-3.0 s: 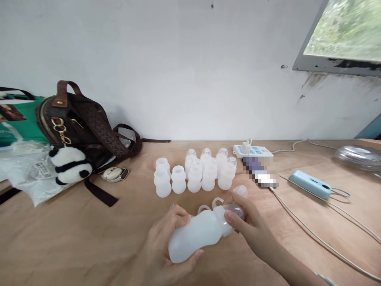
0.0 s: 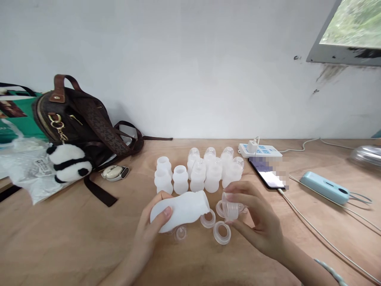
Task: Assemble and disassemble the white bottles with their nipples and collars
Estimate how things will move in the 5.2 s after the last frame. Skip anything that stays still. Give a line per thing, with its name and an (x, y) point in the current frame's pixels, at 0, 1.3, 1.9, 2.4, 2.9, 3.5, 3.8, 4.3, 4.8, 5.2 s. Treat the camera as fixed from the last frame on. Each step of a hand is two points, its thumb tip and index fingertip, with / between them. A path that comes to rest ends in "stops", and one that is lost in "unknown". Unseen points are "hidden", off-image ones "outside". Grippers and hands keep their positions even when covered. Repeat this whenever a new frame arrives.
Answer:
white bottle body: (180, 211) (177, 168) (178, 162) stops
translucent collar ring: (230, 206) (182, 188) (204, 212) (191, 231) (193, 240) (251, 194) (237, 221) (232, 220) stops
clear silicone nipple: (239, 207) hidden (215, 212) (201, 231) (202, 240) (159, 204) (160, 215) stops
left hand: (173, 204)/(174, 212) (155, 200)/(161, 190) (189, 218)/(195, 212) (200, 223)/(200, 234) (204, 232)/(197, 244) (161, 204)/(158, 213) (161, 208)/(157, 220) (164, 202)/(174, 198) (178, 190)/(189, 194) (176, 194)/(191, 198)
right hand: (228, 218)/(224, 201) (179, 197)/(182, 187) (203, 224)/(210, 209) (208, 233)/(199, 236) (195, 256)/(191, 229) (252, 204)/(247, 186) (243, 225)/(228, 212) (236, 214)/(229, 214) (220, 182)/(216, 188) (213, 156)/(204, 159)

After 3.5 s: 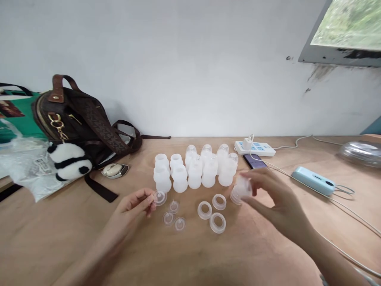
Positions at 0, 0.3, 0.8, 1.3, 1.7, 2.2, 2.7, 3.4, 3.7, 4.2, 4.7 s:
white bottle body: (195, 176) (195, 176) (195, 176) (195, 176) (195, 176) (194, 176) (197, 173) (200, 227) (206, 215) (175, 203) (185, 205)
clear dome cap: (196, 161) (196, 161) (196, 161) (196, 161) (196, 161) (196, 161) (209, 178) (233, 210) (249, 189) (257, 166) (241, 184)
translucent collar ring: (243, 187) (232, 214) (227, 212) stops
translucent collar ring: (196, 168) (196, 168) (196, 168) (196, 168) (196, 168) (195, 167) (203, 163) (220, 216) (233, 196) (193, 183) (203, 193)
clear silicone nipple: (159, 198) (160, 209) stops
clear silicone nipple: hidden hidden hidden hidden hidden hidden hidden hidden hidden (199, 175) (213, 188)
left hand: (161, 197)/(158, 206) (160, 202)/(157, 214) (164, 196)/(173, 193) (176, 186)/(187, 189) (175, 189)/(188, 192) (169, 185)/(188, 187) (171, 187)/(186, 184) (206, 242)/(204, 220) (222, 228)/(219, 215) (183, 204)/(185, 197) (192, 212)/(190, 190)
right hand: (244, 195)/(239, 179) (237, 217)/(223, 205) (230, 206)/(223, 206) (215, 177)/(212, 183) (209, 153)/(201, 156) (210, 154)/(196, 154) (204, 162)/(201, 158) (217, 208)/(224, 213) (231, 184)/(235, 196) (251, 167)/(259, 169) (250, 165)/(248, 171)

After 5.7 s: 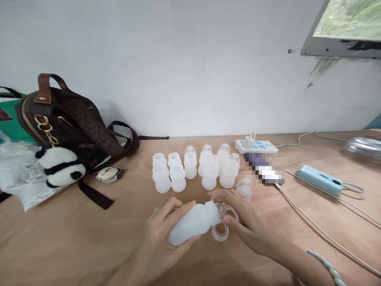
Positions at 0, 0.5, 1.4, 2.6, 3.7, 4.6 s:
white bottle body: (190, 224) (192, 225) (200, 189) (193, 179) stops
translucent collar ring: (213, 213) (215, 218) (216, 204) (203, 205) (214, 212) (227, 183)
clear silicone nipple: (223, 211) (226, 217) (228, 202) (215, 204) (188, 226) (185, 216)
left hand: (195, 231)/(197, 204) (191, 228)/(198, 206) (178, 208)/(177, 186) (182, 217)/(192, 215) (188, 217)/(179, 230) (177, 209)/(188, 207)
right hand: (215, 220)/(209, 197) (213, 224)/(209, 213) (208, 211)/(208, 199) (206, 214)/(209, 205) (213, 224)/(215, 199) (223, 188)/(219, 172)

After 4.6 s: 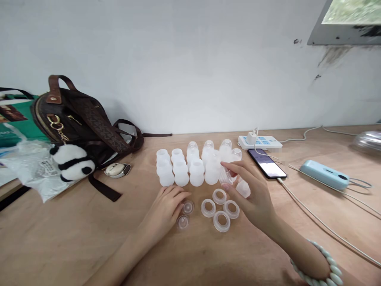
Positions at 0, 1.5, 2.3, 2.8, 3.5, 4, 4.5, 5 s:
white bottle body: (193, 156) (193, 156) (198, 141) (185, 215) (178, 211) (176, 208) (182, 208) (182, 204)
clear dome cap: (192, 147) (192, 147) (243, 128) (229, 207) (289, 150) (245, 177) stops
translucent collar ring: (227, 175) (199, 219) stops
translucent collar ring: (192, 153) (192, 153) (228, 132) (216, 209) (206, 200) (204, 195) (209, 201) (207, 195)
left hand: (180, 202)/(191, 200) (175, 196)/(187, 193) (180, 202)/(163, 177) (183, 231)/(178, 204) (174, 222)/(169, 201) (180, 221)/(169, 199) (182, 217)/(176, 199) (183, 211)/(174, 195)
right hand: (224, 181)/(220, 166) (201, 188)/(201, 184) (230, 132)/(231, 130) (221, 206)/(228, 210) (277, 148)/(283, 146) (247, 161)/(248, 162) (203, 211)/(206, 203) (207, 209)/(205, 180)

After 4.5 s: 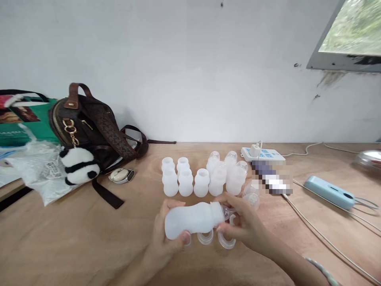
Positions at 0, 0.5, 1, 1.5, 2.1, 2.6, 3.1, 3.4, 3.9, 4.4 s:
white bottle body: (190, 220) (190, 216) (183, 206) (208, 195) (199, 170) (199, 163) stops
translucent collar ring: (217, 214) (216, 207) (235, 200) (233, 205) (202, 187) (202, 183) (199, 224) (197, 232) (212, 238) (233, 208)
clear silicone nipple: (229, 212) (225, 206) (245, 200) (245, 207) hidden hidden (206, 225) (204, 232) (222, 231) (158, 230)
left hand: (190, 230)/(182, 210) (190, 223)/(180, 206) (176, 207)/(175, 203) (182, 220)/(169, 185) (168, 216)/(166, 188) (170, 213)/(170, 191) (201, 217)/(208, 230) (206, 225)/(207, 234) (215, 233)/(210, 244) (157, 223)/(152, 239)
right hand: (211, 225)/(213, 216) (215, 223)/(213, 192) (229, 213)/(227, 187) (222, 213)/(225, 205) (199, 192)/(204, 191) (197, 188)/(201, 178) (206, 237)/(200, 224) (205, 241)/(199, 235) (208, 277)/(203, 227) (233, 217)/(227, 199)

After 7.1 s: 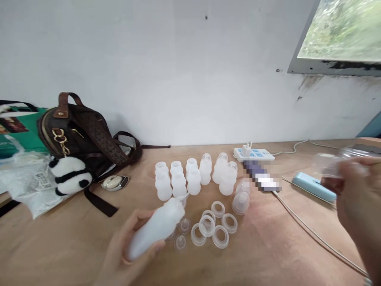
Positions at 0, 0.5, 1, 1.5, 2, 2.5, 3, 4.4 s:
white bottle body: (152, 232) (174, 218) (188, 222) (184, 219) (184, 219) (179, 209) (215, 185) (207, 177)
clear dome cap: (329, 164) (253, 206) stops
translucent collar ring: (175, 210) (195, 206) (210, 211) (207, 208) (208, 207) (216, 209) (232, 194) (194, 230)
clear silicone nipple: (183, 201) (205, 200) (210, 203) (216, 206) (216, 204) (224, 206) (240, 195) (200, 229)
left hand: (165, 238)/(158, 219) (182, 223)/(178, 204) (189, 227)/(195, 209) (192, 224)/(191, 201) (189, 224)/(190, 204) (185, 212)/(182, 195) (177, 216)/(171, 189) (199, 224)/(205, 231)
right hand: (308, 167)/(314, 168) (254, 200)/(256, 191) (202, 203)/(209, 213) (210, 212)/(204, 189) (207, 225)/(200, 190) (213, 215)/(207, 195) (221, 197)/(226, 199) (199, 239)/(196, 229)

